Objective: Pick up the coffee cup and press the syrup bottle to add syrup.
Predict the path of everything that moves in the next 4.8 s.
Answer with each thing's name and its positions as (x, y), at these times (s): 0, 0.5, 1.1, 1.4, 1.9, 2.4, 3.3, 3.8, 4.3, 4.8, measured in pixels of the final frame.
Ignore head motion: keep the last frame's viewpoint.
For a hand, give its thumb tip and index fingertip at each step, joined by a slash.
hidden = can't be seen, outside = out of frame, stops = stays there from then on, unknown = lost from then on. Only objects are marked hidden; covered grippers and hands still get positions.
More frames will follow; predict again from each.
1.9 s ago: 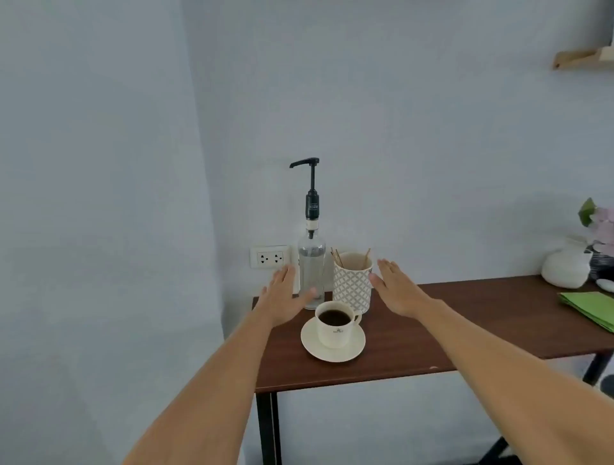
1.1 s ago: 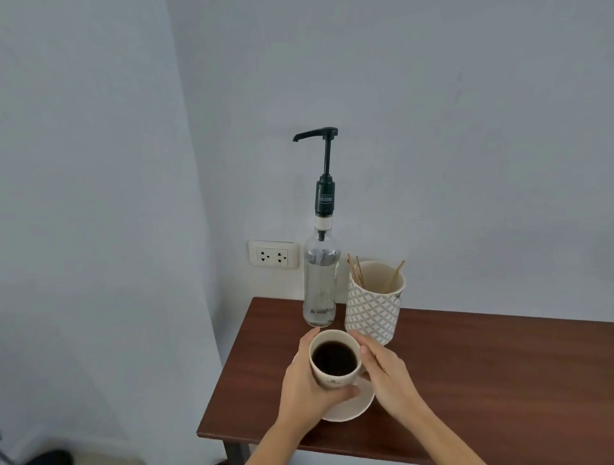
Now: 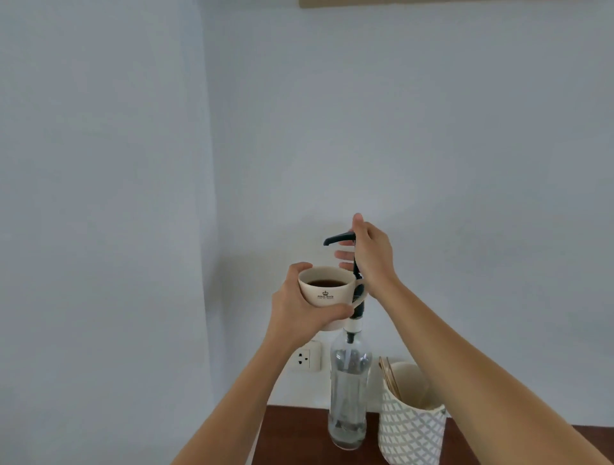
white coffee cup: (327, 292) (318, 272) (318, 272) (319, 272) (319, 274) (320, 276) (321, 274) (320, 275) (324, 275) (350, 356)
left hand: (351, 310)/(317, 267) (343, 287)/(311, 251) (342, 286)/(311, 251) (342, 286)/(311, 251) (343, 286)/(312, 251) (344, 289)/(312, 253) (343, 285)/(312, 250) (343, 287)/(311, 252) (346, 287)/(314, 251) (381, 387)/(341, 323)
right hand: (356, 214)/(344, 237) (347, 233)/(341, 245) (349, 233)/(339, 248) (350, 235)/(341, 249) (352, 237)/(351, 252) (351, 242)/(351, 257) (352, 237)/(345, 253) (352, 241)/(352, 255) (366, 220)/(365, 248) (390, 334)/(364, 343)

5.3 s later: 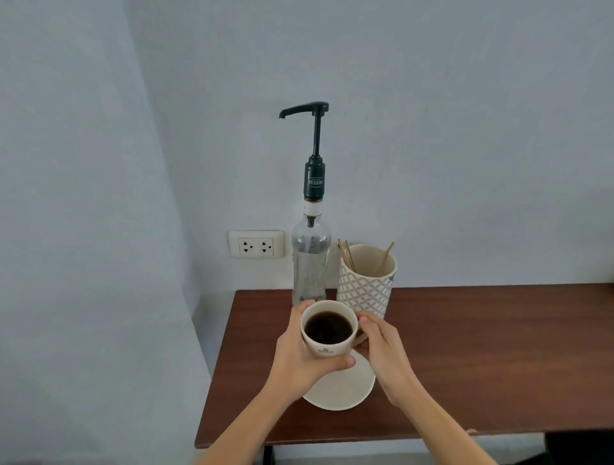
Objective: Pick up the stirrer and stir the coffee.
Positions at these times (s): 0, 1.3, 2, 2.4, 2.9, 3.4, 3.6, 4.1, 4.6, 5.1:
white coffee cup: (329, 332) (332, 351) (331, 354) stops
wooden stirrer: hidden (348, 250) (356, 328) (358, 314) (356, 318) (362, 325) (343, 324) (346, 324) (347, 322) (348, 320)
left hand: (355, 366)/(325, 305) (361, 377)/(317, 316) (359, 376)/(323, 320) stops
right hand: (363, 319)/(341, 320) (344, 252)/(348, 259) (356, 315)/(360, 308) (354, 306)/(359, 311) (352, 310)/(352, 313) (358, 311)/(357, 316) (344, 315)/(345, 317) stops

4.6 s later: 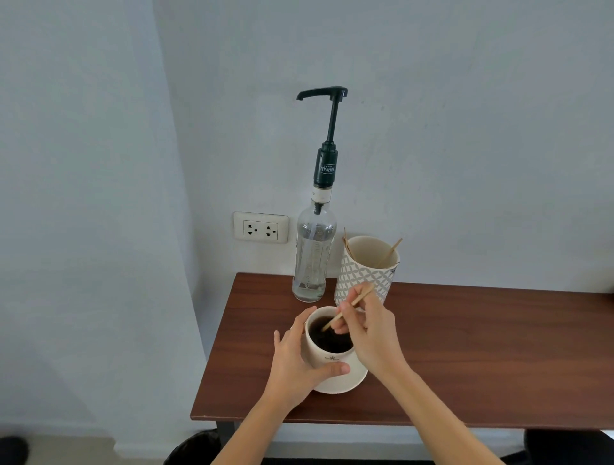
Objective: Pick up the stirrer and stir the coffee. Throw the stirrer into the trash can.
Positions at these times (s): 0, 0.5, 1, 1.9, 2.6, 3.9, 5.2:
wooden stirrer: (348, 309) (349, 306) (351, 304) (363, 311) (360, 309) (177, 333) hidden
left hand: (353, 363)/(324, 308) (353, 363)/(323, 307) (354, 364)/(324, 307) (353, 363)/(323, 307) (353, 363)/(321, 307) (122, 326)/(116, 309) (175, 300)/(175, 279)
right hand: (346, 302)/(348, 304) (346, 299)/(347, 302) (349, 298)/(350, 300) (360, 300)/(359, 303) (358, 299)/(358, 301) (194, 320)/(185, 326) (179, 331)/(178, 322)

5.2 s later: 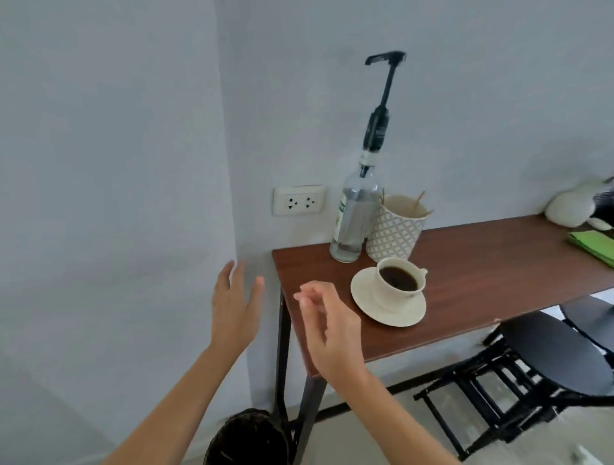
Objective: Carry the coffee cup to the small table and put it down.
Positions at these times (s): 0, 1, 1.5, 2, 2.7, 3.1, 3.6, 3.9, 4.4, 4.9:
white coffee cup: (398, 284) (398, 284) (398, 284) (423, 313) (446, 333) (432, 463) hidden hidden hidden hidden
white saucer: (387, 298) (387, 298) (389, 304) (411, 334) (434, 354) outside hidden hidden hidden hidden
left hand: (258, 279)/(241, 260) (409, 287)/(380, 262) (376, 302)/(357, 288) (392, 333)/(378, 315) (425, 372)/(398, 353) outside unknown
right hand: (307, 297)/(302, 290) (429, 273)/(420, 278) (424, 301)/(420, 291) (445, 342)/(441, 315) (470, 352)/(454, 322) (456, 447)/(427, 408) unknown

